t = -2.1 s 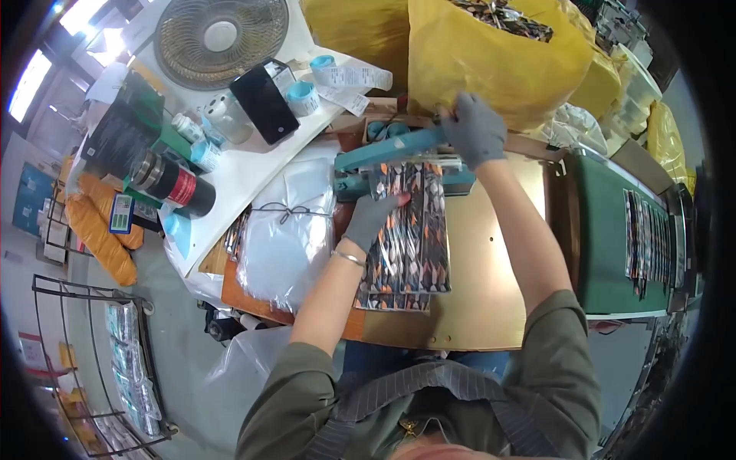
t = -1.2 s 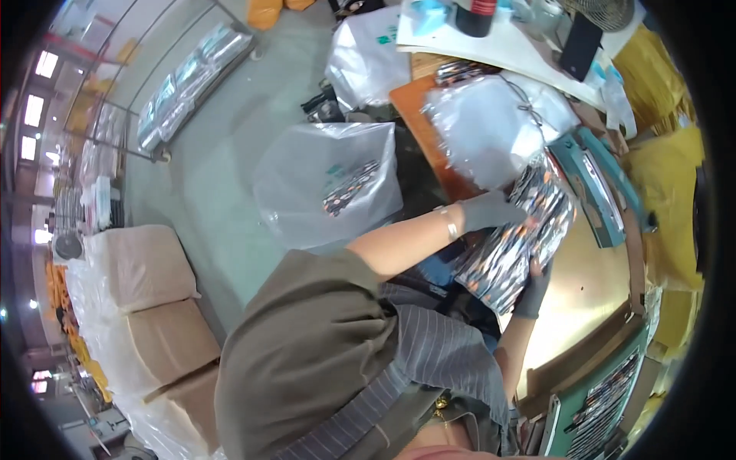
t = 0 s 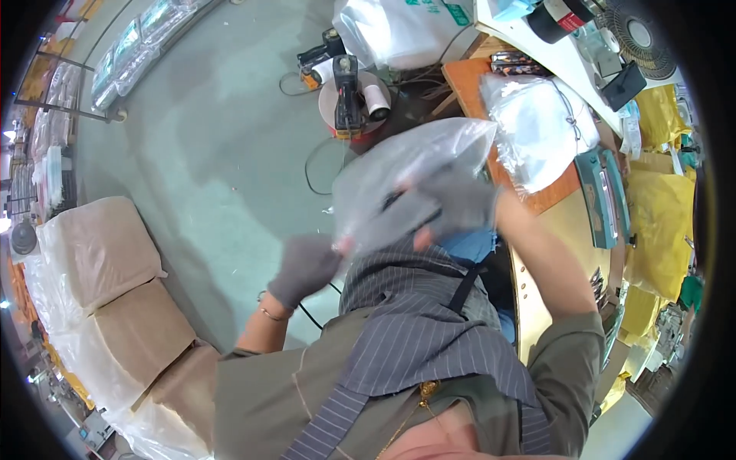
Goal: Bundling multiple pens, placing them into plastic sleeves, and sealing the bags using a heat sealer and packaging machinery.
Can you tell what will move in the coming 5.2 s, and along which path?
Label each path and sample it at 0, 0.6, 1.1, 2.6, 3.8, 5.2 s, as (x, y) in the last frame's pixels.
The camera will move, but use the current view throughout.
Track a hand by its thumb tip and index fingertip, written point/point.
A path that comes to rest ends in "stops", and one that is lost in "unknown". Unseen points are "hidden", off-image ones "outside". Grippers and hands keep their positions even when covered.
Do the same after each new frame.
large translucent plastic bag: (403, 178) (406, 162) (457, 186) stops
small handful of patterned pens: hidden hidden hidden (606, 342) (574, 386) (573, 341)
left hand: (342, 251)/(329, 256) (296, 181)/(304, 208) (407, 98)/(374, 81) (589, 339)/(576, 345) (567, 374)/(554, 366) (569, 340)/(566, 340)
right hand: (426, 239)/(411, 191) (457, 200)/(449, 187) (557, 241)/(574, 229) (616, 355)/(615, 343) (596, 404)/(592, 393) outside

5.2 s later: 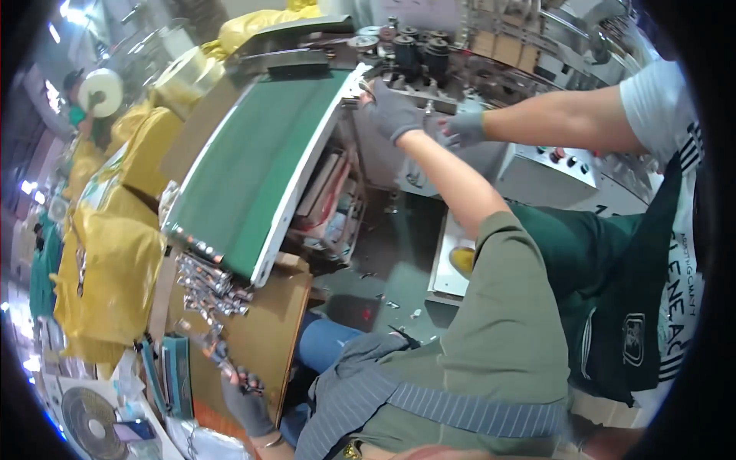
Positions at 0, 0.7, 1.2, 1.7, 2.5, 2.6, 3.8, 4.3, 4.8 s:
small handful of patterned pens: (224, 359) (186, 351) (200, 424) (211, 458) (195, 393) (202, 360) hidden hidden hidden
bundle of patterned pens: (212, 287) (212, 287) (212, 287) (234, 255) (231, 286) (232, 284) (288, 397) (286, 404) (282, 391)
left hand: (230, 371)/(234, 366) (198, 364)/(199, 357) (165, 337)/(165, 335) outside (216, 418)/(228, 418) (216, 382)/(225, 384) (239, 405)/(245, 386) (223, 459)/outside (186, 418)/(194, 415)
right hand: (368, 95)/(370, 93) (506, 120)/(527, 109) (282, 209)/(273, 186) (211, 252)/(208, 217) (205, 252)/(228, 240) (205, 253)/(229, 245) (219, 411)/(211, 407) (216, 405)/(220, 408) (221, 384)/(217, 387)

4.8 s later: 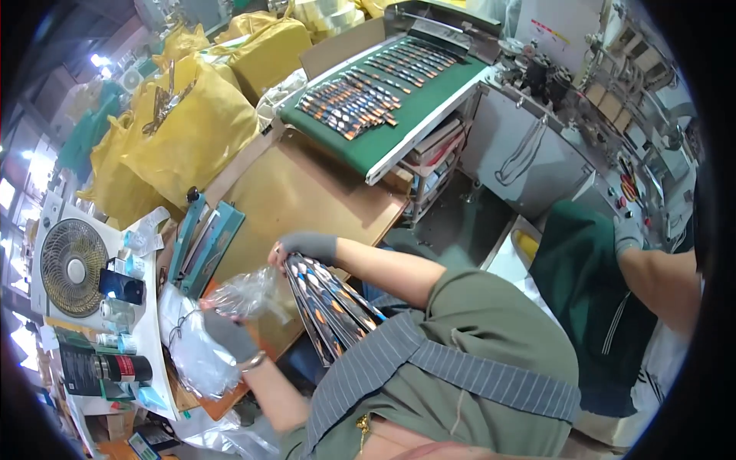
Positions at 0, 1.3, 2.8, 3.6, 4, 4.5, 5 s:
bundle of patterned pens: (329, 305) (268, 234) (244, 268) (222, 272) (234, 303) (226, 303) (226, 303)
clear plastic sleeve: (244, 296) (268, 231) (244, 267) (223, 272) (234, 303) (226, 303) (226, 303)
bundle of patterned pens: (357, 101) (357, 101) (357, 101) (357, 101) (357, 101) (250, 173) (236, 193)
left hand: (205, 299)/(217, 298) (204, 243)/(204, 243) (218, 260)/(221, 260) (204, 282)/(215, 270) (210, 314)/(210, 312) (272, 218)/(255, 221) (283, 215)/(259, 220)
right hand: (276, 270)/(266, 273) (258, 193)/(255, 185) (199, 204)/(206, 199) (294, 285)/(280, 258) (305, 279)/(292, 247) (281, 177)/(294, 159) (298, 170)/(301, 146)

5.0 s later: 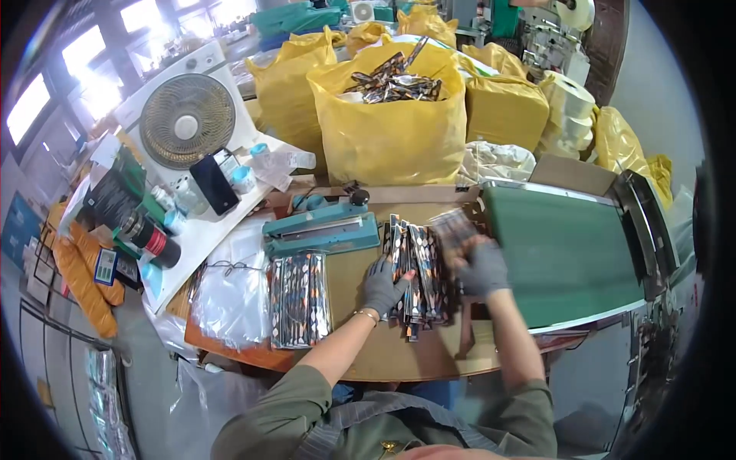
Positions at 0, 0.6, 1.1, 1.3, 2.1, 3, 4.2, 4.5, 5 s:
bundle of patterned pens: (419, 274) (394, 295) (378, 302) (357, 333) (344, 392) (362, 392) (437, 315) (444, 323) (359, 326)
clear plastic sleeve: hidden hidden hidden hidden hidden (376, 315) (436, 307) (442, 316) (361, 320)
left hand: (414, 275)/(392, 255) (394, 286)/(395, 277) (383, 331)/(385, 282) (370, 347)/(377, 298) (222, 306)/(217, 297) (360, 329)/(355, 325) (384, 271)/(393, 255) (383, 288)/(394, 263) (356, 325)/(355, 267)
right hand: (463, 257)/(483, 237) (400, 283)/(396, 275) (361, 332)/(382, 265) (355, 322)/(377, 277) (347, 335)/(341, 330) (369, 315)/(356, 304) (475, 286)/(479, 279) (484, 299)/(486, 290) (389, 285)/(400, 290)

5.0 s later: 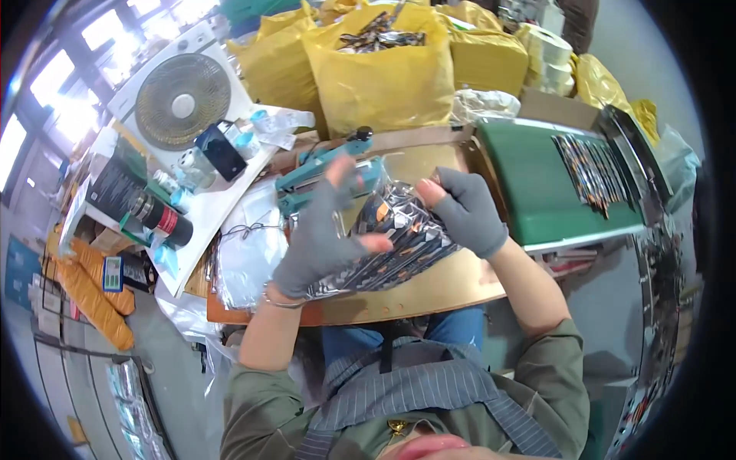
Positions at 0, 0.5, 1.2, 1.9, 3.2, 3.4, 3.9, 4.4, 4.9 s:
bundle of patterned pens: (328, 284) (328, 284) (328, 284) (192, 374) hidden hidden hidden hidden hidden
clear plastic sleeve: (328, 284) (328, 284) (328, 284) (192, 374) hidden hidden hidden hidden hidden
bundle of patterned pens: (397, 239) (349, 226) (346, 225) (176, 365) hidden hidden hidden hidden hidden
clear plastic sleeve: (397, 236) (348, 222) (346, 225) (176, 365) hidden hidden hidden hidden hidden
bundle of patterned pens: (591, 170) (591, 170) (591, 170) (591, 170) (591, 170) (591, 170) (591, 170) (444, 203) (406, 235)
clear plastic sleeve: hidden hidden hidden hidden hidden hidden (371, 275) (312, 239) (348, 218)
left hand: (395, 238)/(382, 186) (335, 204)/(339, 206) (314, 232)/(298, 234) (223, 428)/(230, 443) (262, 287)/(251, 282) (266, 268)/(264, 270) (352, 270)/(369, 263) (360, 224)/(356, 214) (408, 225)/(388, 203)
right hand: (418, 194)/(427, 201) (338, 123)/(350, 120) (369, 154)/(380, 151) (188, 368)/(179, 349) (394, 304)/(395, 281) (401, 307)/(406, 285) (395, 258)/(403, 254) (448, 194)/(475, 175) (577, 168)/(591, 165)

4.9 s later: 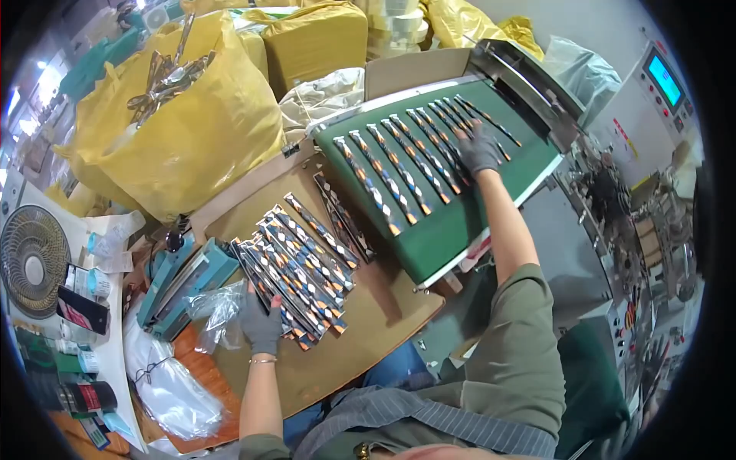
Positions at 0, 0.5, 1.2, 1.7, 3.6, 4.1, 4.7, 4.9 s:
bundle of patterned pens: (294, 276) (293, 273) (264, 339) (232, 391) (250, 340) (224, 414) (203, 346) (202, 342)
clear plastic sleeve: (219, 315) (219, 315) (219, 315) (219, 315) (261, 252) (253, 324) (244, 319) (242, 322)
left hand: (278, 297)/(248, 281) (280, 297)/(250, 280) (255, 301)/(261, 295) (280, 375)/(247, 336) (188, 316)/(195, 312) (211, 381)/(177, 339) (196, 317)/(202, 309) (210, 333)/(211, 325)
right hand: (453, 134)/(469, 121) (395, 178)/(399, 156) (261, 302)/(258, 296) (246, 395)/(222, 328) (278, 246)/(280, 239) (203, 336)/(235, 327) (184, 235)/(192, 227) (196, 235)/(202, 230)

